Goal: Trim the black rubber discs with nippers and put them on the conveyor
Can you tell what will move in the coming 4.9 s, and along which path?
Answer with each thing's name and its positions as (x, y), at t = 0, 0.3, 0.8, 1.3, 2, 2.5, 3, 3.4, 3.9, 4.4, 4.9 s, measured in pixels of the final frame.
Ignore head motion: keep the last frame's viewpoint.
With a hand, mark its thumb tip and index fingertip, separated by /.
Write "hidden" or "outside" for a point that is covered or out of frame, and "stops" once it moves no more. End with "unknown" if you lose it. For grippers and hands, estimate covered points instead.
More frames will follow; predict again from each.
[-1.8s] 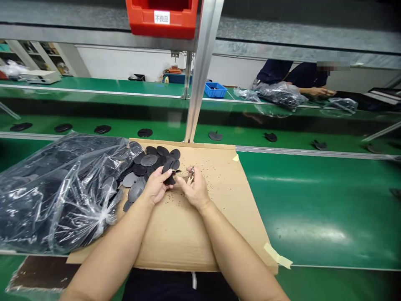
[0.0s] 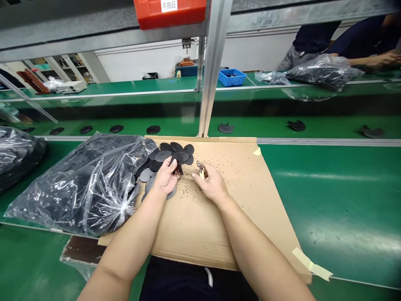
cream-handled nippers: (201, 171) (194, 175) (190, 179) (189, 181) (199, 159) (196, 155) (212, 177) (211, 172) (209, 172) (213, 173) (206, 176)
curved black piece with stem: (177, 164) (177, 167) (176, 170) (177, 173) (173, 156) (174, 151) (189, 164) (186, 168) (186, 169) stops
black rubber disc: hidden hidden hidden hidden (189, 160) (192, 161) (201, 174) (196, 171) (196, 171) (197, 174) (190, 172)
left hand: (179, 160)/(176, 157) (180, 161)/(180, 158) (183, 164)/(186, 161) (184, 167)/(187, 163) (165, 152)/(163, 153) (169, 153)/(169, 154) (194, 171)/(192, 163) (194, 171)/(192, 166) (196, 173)/(193, 165) (197, 176)/(196, 169) (190, 170)/(191, 167)
right hand: (194, 174)/(197, 163) (191, 180)/(189, 168) (188, 184)/(185, 174) (193, 185)/(186, 178) (195, 162)/(194, 155) (194, 159)/(192, 155) (203, 175)/(202, 172) (201, 170)/(204, 170) (198, 171)/(202, 171) (198, 175)/(207, 170) (195, 175)/(196, 172)

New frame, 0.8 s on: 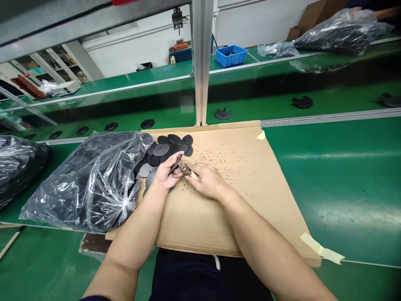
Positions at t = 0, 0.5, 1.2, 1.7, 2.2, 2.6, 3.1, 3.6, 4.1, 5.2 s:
cream-handled nippers: (189, 171) (188, 173) (197, 149) (195, 146) (212, 167) (210, 161) (208, 162) (212, 163) (204, 166) (207, 172)
curved black piece with stem: (176, 163) (177, 165) (174, 148) (176, 142) (191, 155) (186, 159) (186, 160) (187, 162) (188, 162) (184, 163)
black rubber disc: hidden hidden (188, 151) (191, 152) (201, 165) (195, 162) (195, 162) (197, 165) (189, 163) (187, 164)
left hand: (180, 156)/(183, 153) (181, 159)/(184, 155) (160, 146)/(158, 147) (164, 147)/(165, 148) (191, 163)/(190, 154) (192, 163)/(190, 157) (193, 164)/(191, 156) (195, 167)/(194, 160) (188, 162)/(189, 159) (187, 170)/(176, 165)
right hand: (187, 176)/(183, 166) (192, 177)/(185, 171) (194, 153)/(192, 146) (194, 150)/(191, 146) (202, 166)/(201, 162) (199, 160)/(203, 161) (196, 162)/(200, 162) (195, 166)/(205, 161) (193, 167)/(194, 163) (195, 166)/(197, 166)

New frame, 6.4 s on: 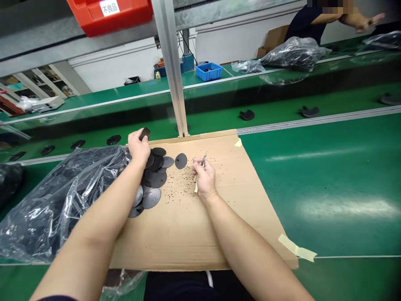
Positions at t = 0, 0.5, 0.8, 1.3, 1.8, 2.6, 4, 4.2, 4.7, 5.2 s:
cream-handled nippers: (201, 169) (198, 166) (196, 165) (197, 162) (176, 177) (176, 176) (173, 183) (174, 183) (176, 181) (182, 173)
curved black piece with stem: hidden hidden hidden (160, 164) (147, 175) (148, 174) (157, 178) (158, 179) (158, 175) (153, 165)
right hand: (194, 162)/(194, 160) (192, 162)/(196, 157) (188, 162)/(195, 157) (190, 163)/(192, 152) (174, 181)/(172, 169) (181, 180)/(173, 171) (175, 187)/(169, 178) (177, 187)/(170, 177) (179, 186)/(173, 176) (177, 162)/(173, 158)

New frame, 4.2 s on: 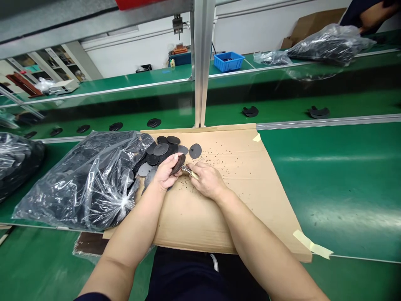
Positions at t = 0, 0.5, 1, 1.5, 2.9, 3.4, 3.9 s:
cream-handled nippers: (189, 171) (191, 170) (199, 162) (210, 152) (201, 159) (203, 158) (205, 158)
curved black piece with stem: (179, 164) (179, 160) (177, 151) (180, 158) (178, 158) (179, 157) (184, 161)
black rubber disc: (195, 150) (195, 150) (193, 150) (197, 155) (187, 159) (189, 157) (194, 160)
left hand: (180, 156)/(181, 155) (179, 153)/(180, 153) (176, 153)/(175, 151) (184, 155)/(185, 157) (188, 159)/(183, 151) (186, 158)/(185, 153) (188, 163)/(185, 159)
right hand: (192, 176)/(186, 166) (194, 175)/(188, 165) (192, 152)/(188, 147) (200, 152)/(203, 147) (191, 159)/(194, 156) (191, 159)/(195, 156) (193, 158)/(197, 152)

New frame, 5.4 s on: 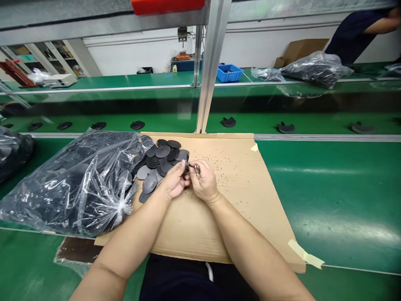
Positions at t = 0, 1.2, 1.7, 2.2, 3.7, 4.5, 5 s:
cream-handled nippers: (198, 171) (200, 171) (196, 174) (191, 180) (191, 178) (205, 172) (206, 171)
curved black piece with stem: (186, 166) (181, 164) (179, 165) (179, 168) (176, 167) (182, 167) (181, 168)
black rubber disc: (187, 166) (188, 166) (182, 166) (183, 168) (181, 167) (195, 164) (196, 162)
left hand: (185, 160)/(189, 165) (184, 166)/(183, 161) (182, 164)/(181, 162) (182, 170)/(181, 154) (175, 159)/(179, 151) (183, 160)/(184, 159) (184, 160)/(183, 159)
right hand: (192, 168)/(189, 165) (187, 172)/(191, 160) (185, 177)/(189, 162) (192, 176)/(184, 175) (189, 176)/(183, 174) (198, 165)/(195, 161) (203, 158)/(200, 157)

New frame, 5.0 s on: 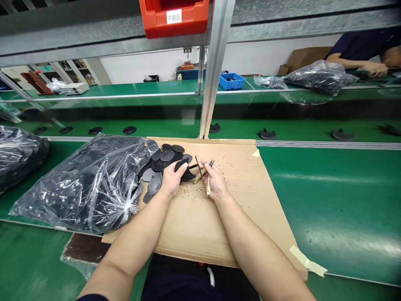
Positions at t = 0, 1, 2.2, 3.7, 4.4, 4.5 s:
cream-handled nippers: (209, 176) (222, 171) stops
black rubber disc: (199, 166) (199, 168) (219, 165) (219, 165) (222, 160) (226, 159)
left hand: (187, 164)/(187, 163) (188, 166)/(187, 165) (185, 173)/(180, 167) (193, 177)/(191, 177) stops
right hand: (205, 162)/(203, 162) (198, 169)/(200, 157) (193, 176)/(191, 168) (197, 175)/(202, 158) (217, 168)/(212, 160) (216, 165)/(214, 157)

